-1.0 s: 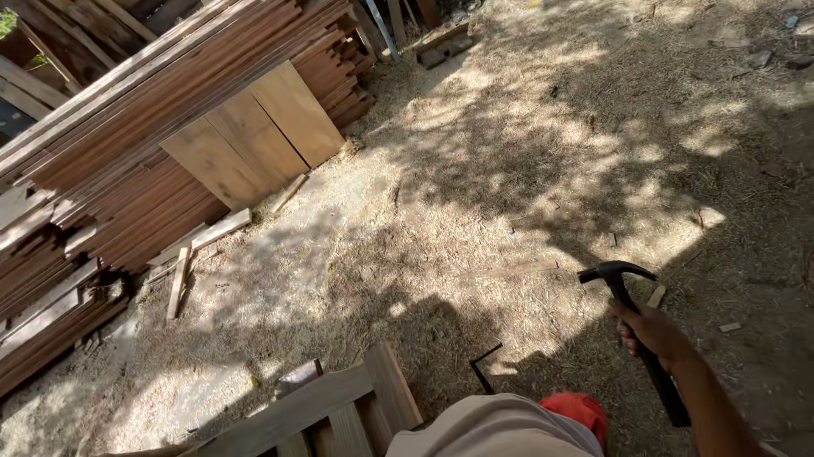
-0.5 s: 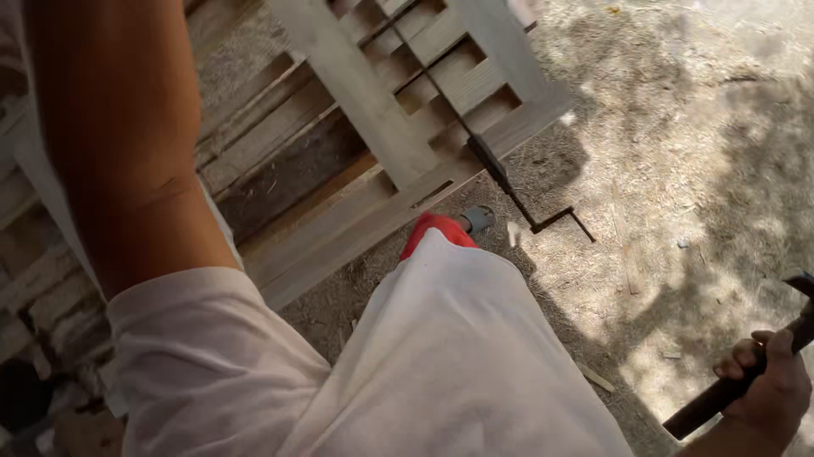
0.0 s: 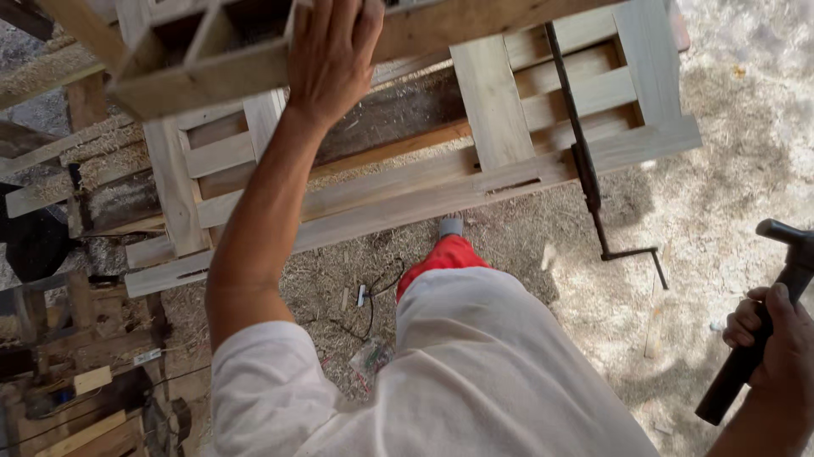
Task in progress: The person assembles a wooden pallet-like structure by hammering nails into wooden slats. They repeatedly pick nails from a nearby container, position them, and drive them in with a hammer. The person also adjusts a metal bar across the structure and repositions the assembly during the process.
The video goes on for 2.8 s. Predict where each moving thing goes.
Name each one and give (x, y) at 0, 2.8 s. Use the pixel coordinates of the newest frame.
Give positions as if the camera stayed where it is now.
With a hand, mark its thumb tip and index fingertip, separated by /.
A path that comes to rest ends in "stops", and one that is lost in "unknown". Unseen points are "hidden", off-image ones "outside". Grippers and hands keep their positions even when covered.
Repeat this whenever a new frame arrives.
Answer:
black claw hammer: (767, 311) (599, 164)
wooden compartment nail caddy: (318, 38) (336, 110)
left hand: (356, 22)/(370, 2) (471, 78)/(470, 80)
right hand: (778, 289)/(756, 305) (585, 155)/(581, 175)

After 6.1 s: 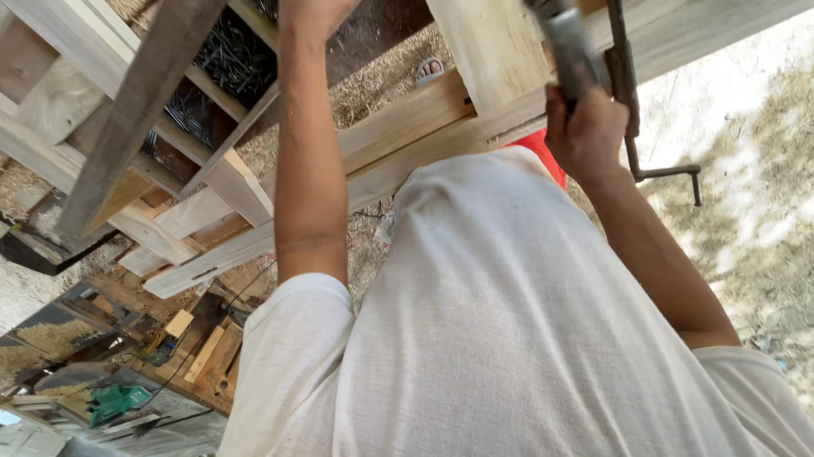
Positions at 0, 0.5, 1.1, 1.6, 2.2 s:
black claw hammer: (575, 63) (623, 112) (712, 50) (749, 49) (770, 43)
small metal nail: hidden hidden (655, 33) (692, 47) hidden
right hand: (554, 87)/(565, 78) (600, 119)/(609, 129) (666, 42)/(655, 51) (690, 50)/(690, 63) (726, 32)/(721, 47)

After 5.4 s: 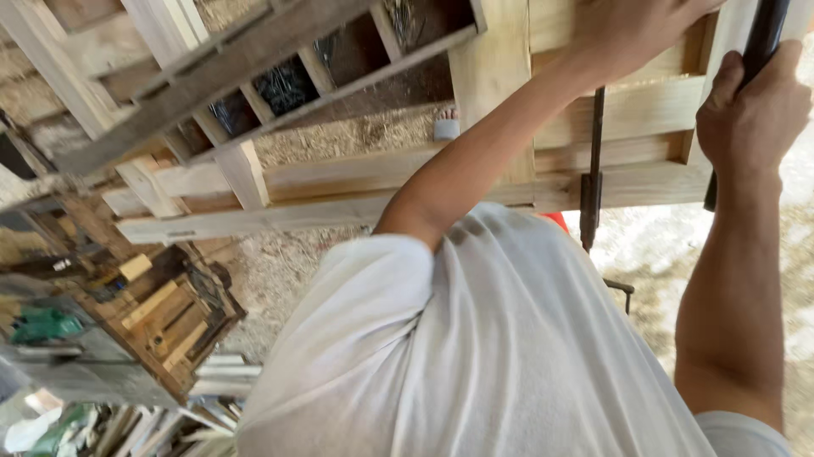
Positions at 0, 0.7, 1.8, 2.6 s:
black claw hammer: (757, 57) outside (694, 101) (620, 101)
right hand: (757, 64)/(762, 62) outside/(792, 100) (675, 87)/(672, 107) (595, 98)/(614, 122)

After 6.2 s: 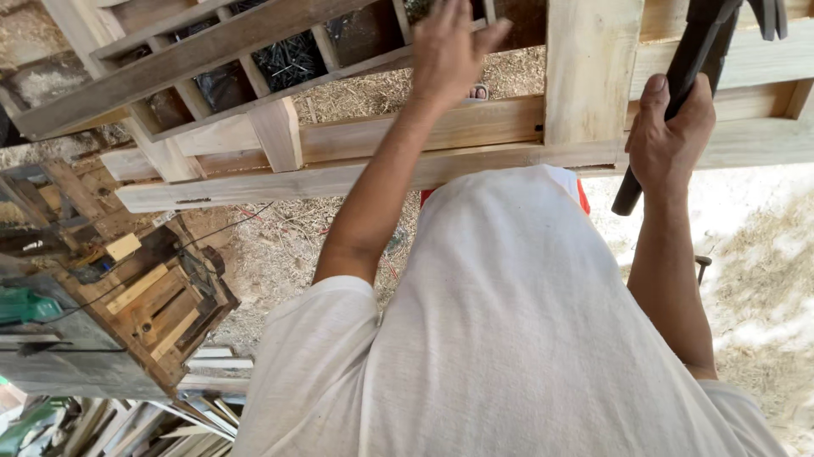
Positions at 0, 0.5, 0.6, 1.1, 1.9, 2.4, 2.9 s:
black claw hammer: (680, 76) (680, 82) (680, 80) (655, 32) outside outside outside
left hand: (509, 12)/outside outside outside outside outside outside outside
right hand: (657, 75)/(655, 104) (658, 78)/(656, 106) (658, 78)/(658, 104) (648, 28)/(666, 31) outside outside outside

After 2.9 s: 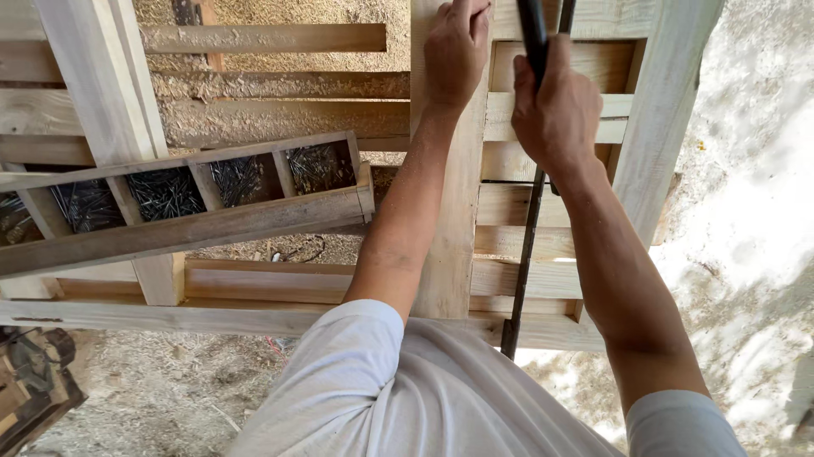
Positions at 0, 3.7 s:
black claw hammer: (535, 44) (520, 83)
left hand: outside (400, 49)/(402, 54)
right hand: (522, 63)/(543, 59) (511, 74)/(522, 75)

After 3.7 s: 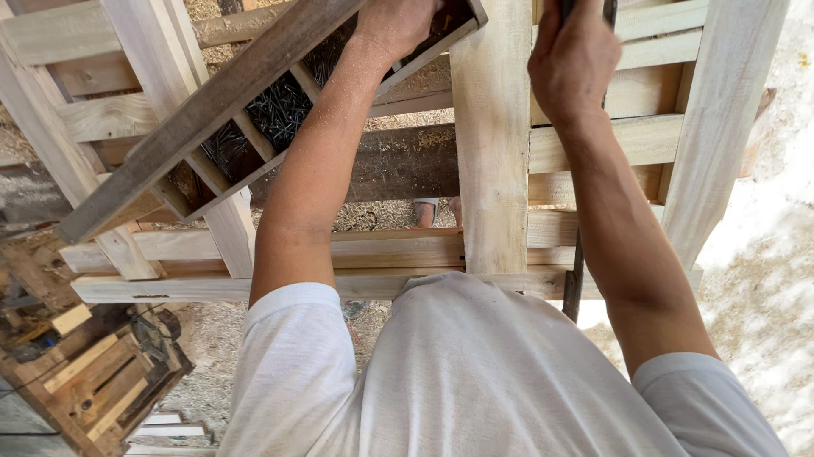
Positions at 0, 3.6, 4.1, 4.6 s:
black claw hammer: (566, 10) outside hidden hidden
left hand: outside/(433, 4) (508, 139)/(505, 135) (353, 95)/(349, 98) (374, 36)/(373, 24)
right hand: (555, 2)/outside outside unknown

